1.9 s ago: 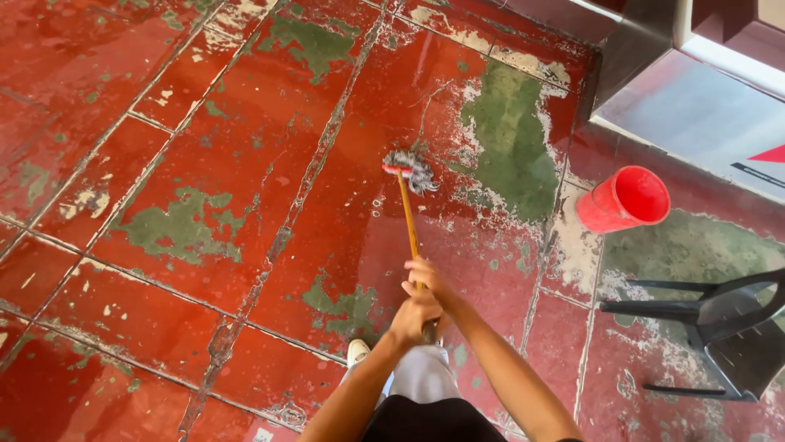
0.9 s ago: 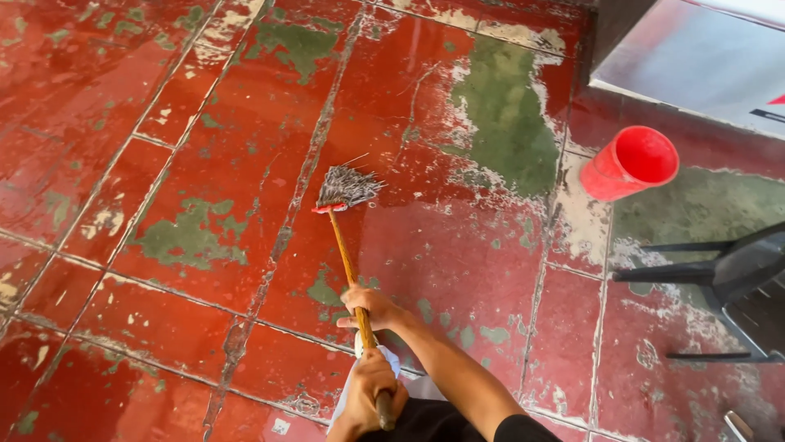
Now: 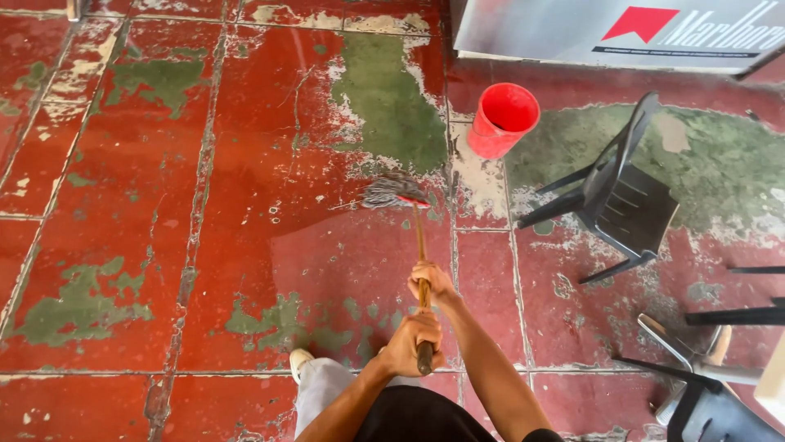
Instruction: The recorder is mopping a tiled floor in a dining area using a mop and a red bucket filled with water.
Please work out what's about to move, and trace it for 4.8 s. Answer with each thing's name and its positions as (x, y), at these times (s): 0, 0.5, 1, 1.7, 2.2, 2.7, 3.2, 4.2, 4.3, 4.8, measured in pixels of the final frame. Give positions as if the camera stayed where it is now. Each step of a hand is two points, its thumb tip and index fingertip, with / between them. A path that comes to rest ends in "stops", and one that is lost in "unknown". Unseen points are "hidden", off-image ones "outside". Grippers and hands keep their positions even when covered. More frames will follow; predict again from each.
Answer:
string mop with wooden handle: (421, 246) (402, 270) (368, 266) (399, 201) (328, 243) (188, 358) outside outside outside outside
left hand: (438, 355)/(424, 350) (370, 412)/(355, 411) (354, 406)/(334, 405) (425, 286)/(418, 283) (306, 304)/(301, 321) outside outside outside outside outside
right hand: (412, 280)/(421, 286) (378, 319)/(389, 324) (358, 319)/(367, 321) (399, 240)/(406, 237) (310, 273)/(331, 272) (203, 382)/(226, 373) outside outside outside outside

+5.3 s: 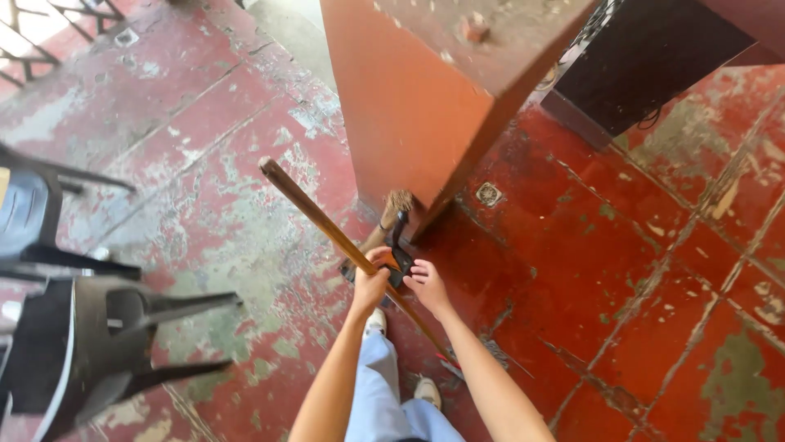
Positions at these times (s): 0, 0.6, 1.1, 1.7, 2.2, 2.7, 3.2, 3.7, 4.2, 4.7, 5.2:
string mop with wooden handle: (390, 292) (383, 259) (384, 261) (418, 282) (420, 289) (416, 290) (417, 272) (417, 276) (435, 308) (419, 361) outside
straw stick broom: (384, 227) (376, 238) (394, 242) (433, 238) (445, 218) (449, 210) (474, 180) stops
black long-handled dustpan: (392, 258) (383, 271) (404, 260) (449, 261) (456, 245) (457, 240) (462, 226) (475, 241) stops
left hand: (386, 272)/(388, 252) (378, 240)/(381, 224) (388, 252)/(389, 242) (419, 268)/(427, 253) (420, 275)/(431, 267) (416, 277)/(426, 270) (418, 262)/(428, 257) (416, 268)/(426, 265) (441, 300)/(453, 302) (429, 365)/(437, 367) outside
right hand: (404, 281)/(415, 264) (389, 260)/(407, 230) (394, 255)/(404, 232) (443, 248)/(437, 229) (448, 227)/(451, 205) (467, 223)/(474, 198) (480, 205)/(484, 184) (450, 291)/(450, 266) (424, 321)/(426, 314) (419, 360)/(419, 355) (457, 417)/(465, 433)

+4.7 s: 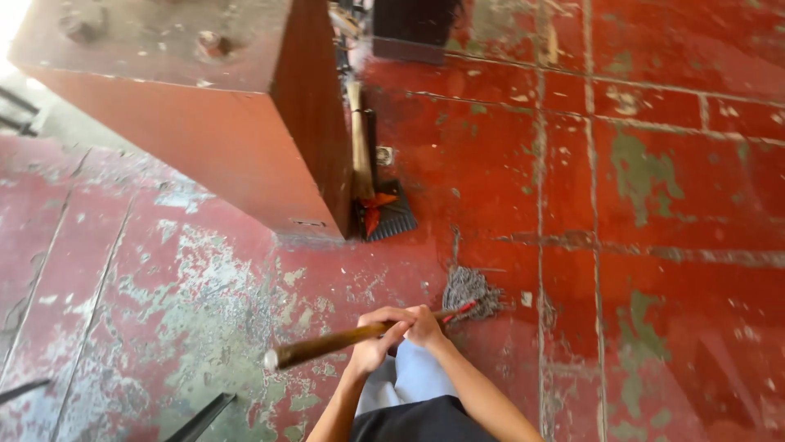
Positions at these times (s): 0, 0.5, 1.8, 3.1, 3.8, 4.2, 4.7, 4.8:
string mop with wooden handle: (399, 325) (475, 379) (438, 366) (499, 346) (493, 429) (507, 429) (502, 389) (501, 381)
left hand: (403, 325)/(411, 322) outside outside outside outside outside outside outside
right hand: (402, 323)/(400, 320) (454, 347)/(466, 355) (393, 387)/(408, 390) (480, 397)/(482, 383) outside outside (480, 428)/(484, 421) (481, 426)/(485, 418)

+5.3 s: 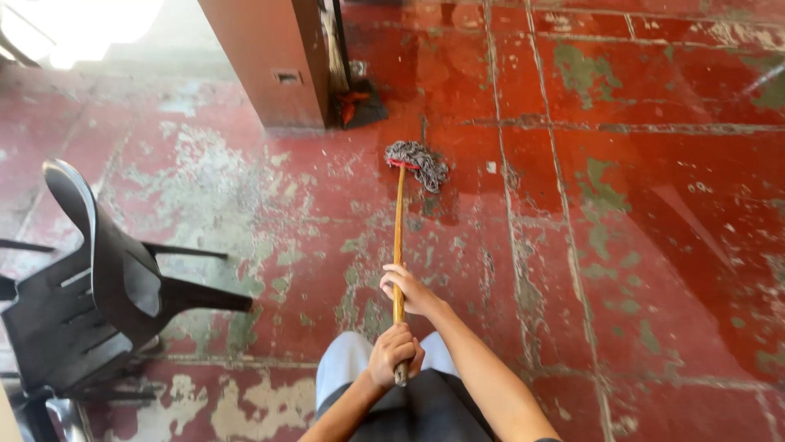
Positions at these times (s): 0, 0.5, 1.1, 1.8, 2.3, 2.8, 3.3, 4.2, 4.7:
string mop with wooden handle: (397, 239) (368, 197) (341, 232) (362, 212) (365, 215) (353, 253) (331, 224) (377, 186) (338, 186)
left hand: (417, 340)/(405, 355) (384, 274)/(374, 287) (364, 327)/(348, 348) (396, 297)/(383, 311) (402, 295)/(394, 304) (386, 355)/(372, 370) (373, 309)/(359, 322) (416, 268)/(403, 283) (371, 270)/(359, 278)
right hand: (384, 288)/(384, 285) (354, 250)/(363, 246) (331, 303)/(346, 301) (353, 281)/(370, 275) (360, 267)/(372, 267) (341, 325)/(359, 321) (323, 306)/(339, 300) (374, 264)/(394, 260) (339, 248)/(353, 247)

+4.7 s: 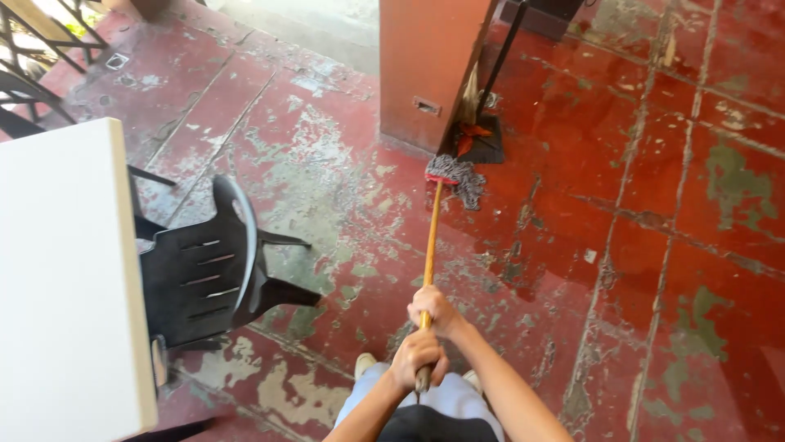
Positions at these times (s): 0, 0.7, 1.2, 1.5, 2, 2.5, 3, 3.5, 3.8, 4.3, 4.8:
string mop with wooden handle: (430, 252) (410, 269) (419, 280) (419, 291) (385, 265) (364, 286) (364, 314) (474, 334) (583, 369) (588, 372) (425, 324)
left hand: (444, 358)/(431, 365) (443, 386)/(429, 393) (468, 402)/(455, 418) (474, 404)/(458, 422) (429, 370)/(417, 377) (410, 385)/(397, 399) outside outside outside outside outside
right hand: (410, 311)/(425, 316) (401, 339)/(415, 340) (408, 358)/(427, 360) (419, 366)/(434, 366) (387, 330)/(398, 325) (371, 344)/(384, 347) (356, 371)/(371, 372) (459, 367)/(469, 381) (561, 398)/(565, 413) (527, 376)/(538, 381) (384, 347)/(395, 348)

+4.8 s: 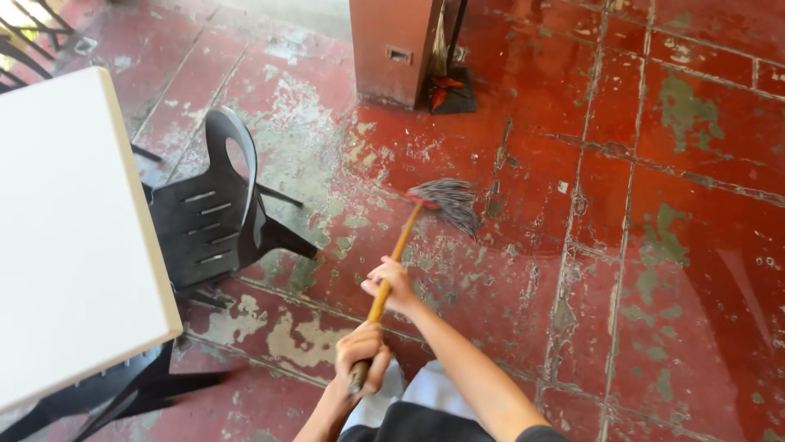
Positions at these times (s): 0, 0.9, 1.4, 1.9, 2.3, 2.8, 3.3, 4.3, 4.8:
string mop with wooden handle: (399, 252) (421, 287) (559, 323) (528, 315) (399, 287) (316, 313) (449, 353) (381, 321) (241, 289)
left hand: (384, 350)/(375, 360) (457, 408)/(438, 414) (543, 425)/(530, 424) (508, 390)/(491, 394) (381, 386)/(371, 402) (320, 428)/outside outside (326, 435)/(310, 440) (255, 392)/(236, 407)
right hand: (364, 284)/(374, 285) (408, 318)/(414, 321) (522, 333)/(526, 343) (489, 315)/(496, 326) (376, 305)/(383, 311) (313, 346)/(325, 345) (425, 367)/(433, 372) (355, 333)/(362, 334) (256, 318)/(263, 319)

